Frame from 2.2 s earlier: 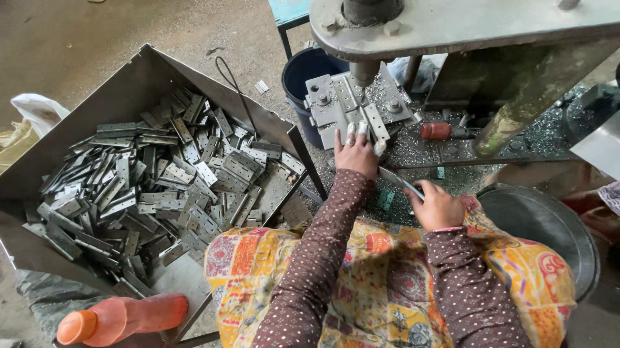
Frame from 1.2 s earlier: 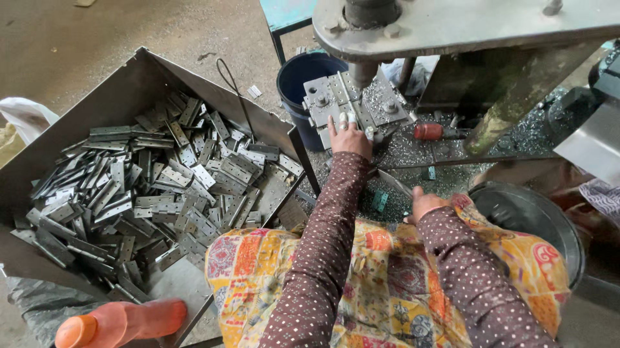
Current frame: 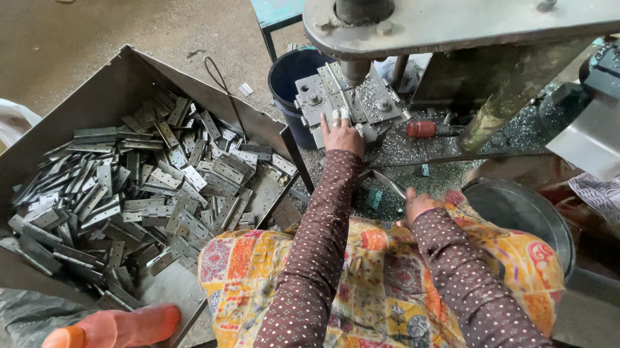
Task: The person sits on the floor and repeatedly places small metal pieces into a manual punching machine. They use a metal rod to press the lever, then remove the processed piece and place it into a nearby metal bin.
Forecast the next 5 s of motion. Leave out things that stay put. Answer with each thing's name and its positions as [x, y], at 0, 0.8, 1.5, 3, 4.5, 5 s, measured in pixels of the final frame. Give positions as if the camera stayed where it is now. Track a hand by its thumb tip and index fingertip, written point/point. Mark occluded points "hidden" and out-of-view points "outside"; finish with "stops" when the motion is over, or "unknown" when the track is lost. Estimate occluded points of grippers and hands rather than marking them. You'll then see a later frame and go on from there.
steel hinge: [346, 106] [347, 104] [343, 100] [362, 140] [352, 119] [351, 116]
left hand: [356, 135]/[352, 143] [354, 139]/[350, 140] [352, 134]/[349, 139] [357, 162]/[355, 151] [355, 143]/[350, 141] [356, 139]/[351, 138]
right hand: [400, 223]/[415, 197] [405, 212]/[417, 189] [405, 207]/[415, 184] [397, 186]/[411, 176] [399, 192]/[411, 183] [407, 234]/[415, 204]

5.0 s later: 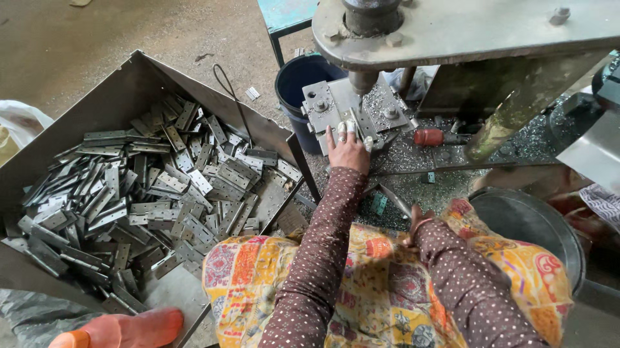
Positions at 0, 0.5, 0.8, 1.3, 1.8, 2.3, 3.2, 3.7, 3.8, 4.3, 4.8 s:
metal lever handle: [389, 194] [393, 191] [391, 193] [390, 194] [393, 192] [393, 183] stops
steel hinge: [356, 122] [353, 117] [352, 110] [349, 106] [347, 94] stops
steel hinge: hidden hidden hidden hidden hidden hidden hidden hidden hidden [250, 191] [264, 188]
left hand: [360, 144]/[355, 143] [363, 145]/[358, 150] [359, 146]/[356, 149] [356, 140]/[356, 141] [356, 127]/[353, 130] [278, 145]/[261, 137] [253, 182]/[229, 157] [251, 176]/[249, 161] [251, 181]/[248, 164] [242, 191]/[245, 179] [261, 195]/[266, 185]
right hand: [409, 240]/[418, 210] [414, 222]/[424, 208] [406, 237]/[418, 206] [406, 239]/[417, 206] [407, 240]/[420, 213] [408, 198]/[422, 197] [410, 201]/[424, 199] [409, 200]/[423, 198] stops

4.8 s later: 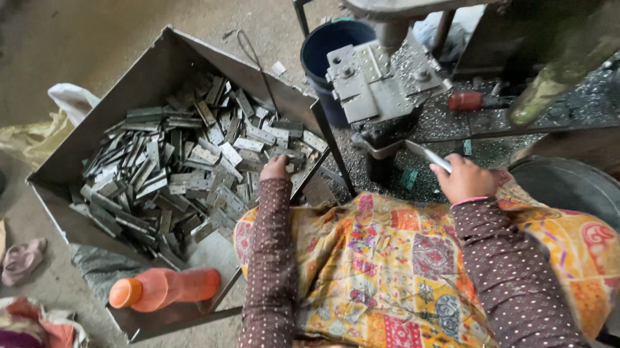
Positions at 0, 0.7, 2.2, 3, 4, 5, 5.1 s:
steel hinge: [287, 160] [379, 98] [379, 85] [368, 67] [395, 122] [375, 102] [382, 100]
left hand: [284, 167]/[289, 158] [385, 118]/[382, 106] [386, 112]/[380, 116] [379, 98]/[375, 100] [383, 131]/[385, 123] [375, 129]/[370, 111] [388, 129]/[380, 118]
right hand: [433, 164]/[450, 163] [428, 168]/[446, 170] [437, 201]/[451, 179] [433, 191]/[450, 168] [423, 164]/[443, 155] stops

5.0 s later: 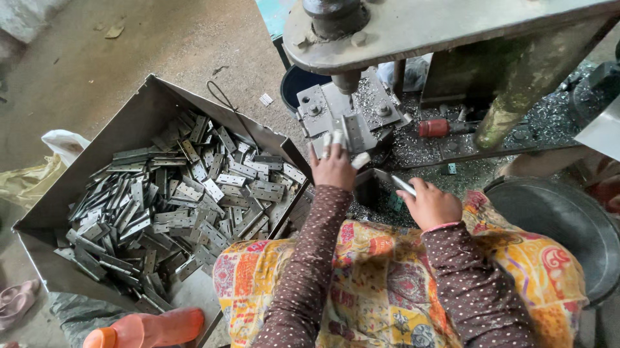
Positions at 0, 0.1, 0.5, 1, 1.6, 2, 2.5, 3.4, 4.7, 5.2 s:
metal lever handle: [387, 179] [388, 178] [392, 190] [394, 179] [393, 181] [396, 192] [400, 186] [391, 182] [389, 179] [394, 191]
steel hinge: [349, 133] [355, 131] [352, 120] [351, 114] [346, 111] [345, 107] [346, 94] [342, 100] [342, 100] [337, 94]
steel hinge: hidden hidden hidden hidden hidden hidden hidden [271, 185] [357, 132] [351, 122]
left hand: [349, 159]/[344, 142] [362, 159]/[355, 148] [359, 142]/[354, 143] [357, 141]/[355, 145] [355, 144]/[354, 147] [352, 140]/[353, 140] [360, 128]/[357, 125] [271, 192]/[277, 184] [361, 161]/[359, 149] [354, 144]/[353, 140]
right hand: [400, 192]/[415, 184] [401, 193]/[415, 184] [415, 239]/[425, 203] [420, 212]/[429, 192] [415, 220]/[429, 197] [418, 205]/[436, 220] [419, 233]/[431, 200] [408, 195]/[422, 194] [405, 191]/[419, 188] [413, 231]/[424, 209]

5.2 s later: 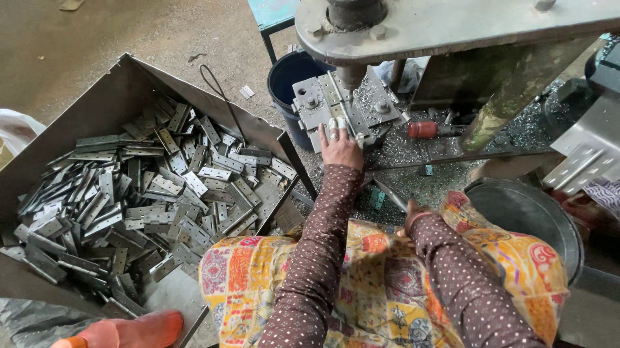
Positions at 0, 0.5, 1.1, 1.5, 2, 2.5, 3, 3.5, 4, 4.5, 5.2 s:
metal lever handle: [385, 189] [383, 181] [385, 185] [384, 185] [382, 184] [382, 175] [383, 175] [384, 173] [382, 175] [382, 190] [386, 196]
steel hinge: [348, 118] [345, 110] [339, 103] [339, 103] [332, 88] [353, 130] [358, 139] [342, 123] [337, 131] [347, 120] [348, 117]
left hand: [350, 141]/[348, 137] [350, 135]/[347, 136] [345, 128]/[343, 131] [348, 129]/[344, 127] [343, 117]/[339, 118] [351, 165]/[351, 149] [355, 156]/[354, 153] [345, 133]/[344, 119] [342, 156]/[335, 139] [350, 142]/[347, 133] [355, 140]/[352, 146]
right hand: [403, 229]/[413, 207] [404, 215]/[414, 195] [402, 226]/[414, 197] [403, 227]/[417, 200] [398, 230]/[409, 199] [394, 185]/[408, 175] [396, 185]/[409, 175] [397, 186]/[408, 178] [394, 186]/[406, 181] [405, 225]/[413, 204] [403, 236]/[414, 205]

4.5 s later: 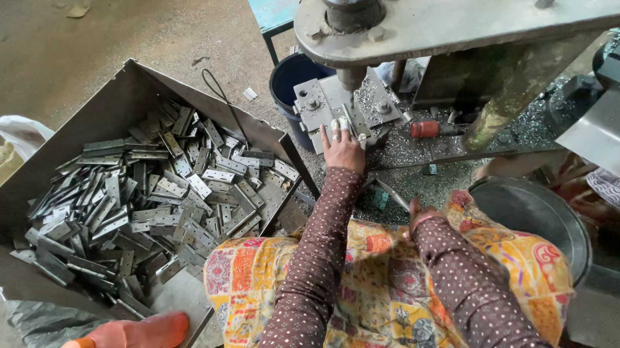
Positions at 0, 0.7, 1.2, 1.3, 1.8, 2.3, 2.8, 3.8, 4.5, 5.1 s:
metal lever handle: [387, 189] [391, 196] [390, 183] [389, 189] [391, 182] [393, 183] [385, 177] [391, 174] [391, 187] [389, 190]
steel hinge: [350, 120] [351, 117] [346, 104] [344, 101] [343, 95] [340, 91] [340, 91] [340, 91] [338, 85] [333, 80]
steel hinge: hidden hidden hidden hidden hidden hidden [253, 174] [356, 128] [352, 114] [346, 108]
left hand: [353, 143]/[351, 134] [358, 141]/[355, 146] [353, 133]/[351, 135] [350, 132]/[350, 130] [350, 127]/[349, 124] [310, 138]/[308, 127] [254, 188]/[243, 181] [363, 159]/[356, 144] [360, 134]/[355, 134] [352, 132]/[351, 134]
right hand: [410, 225]/[417, 204] [408, 236]/[419, 204] [411, 220]/[420, 194] [407, 232]/[416, 196] [411, 221]/[424, 196] [409, 216]/[427, 200] [402, 194]/[417, 193] [408, 194]/[420, 189] [404, 229]/[421, 193] [405, 237]/[418, 195]

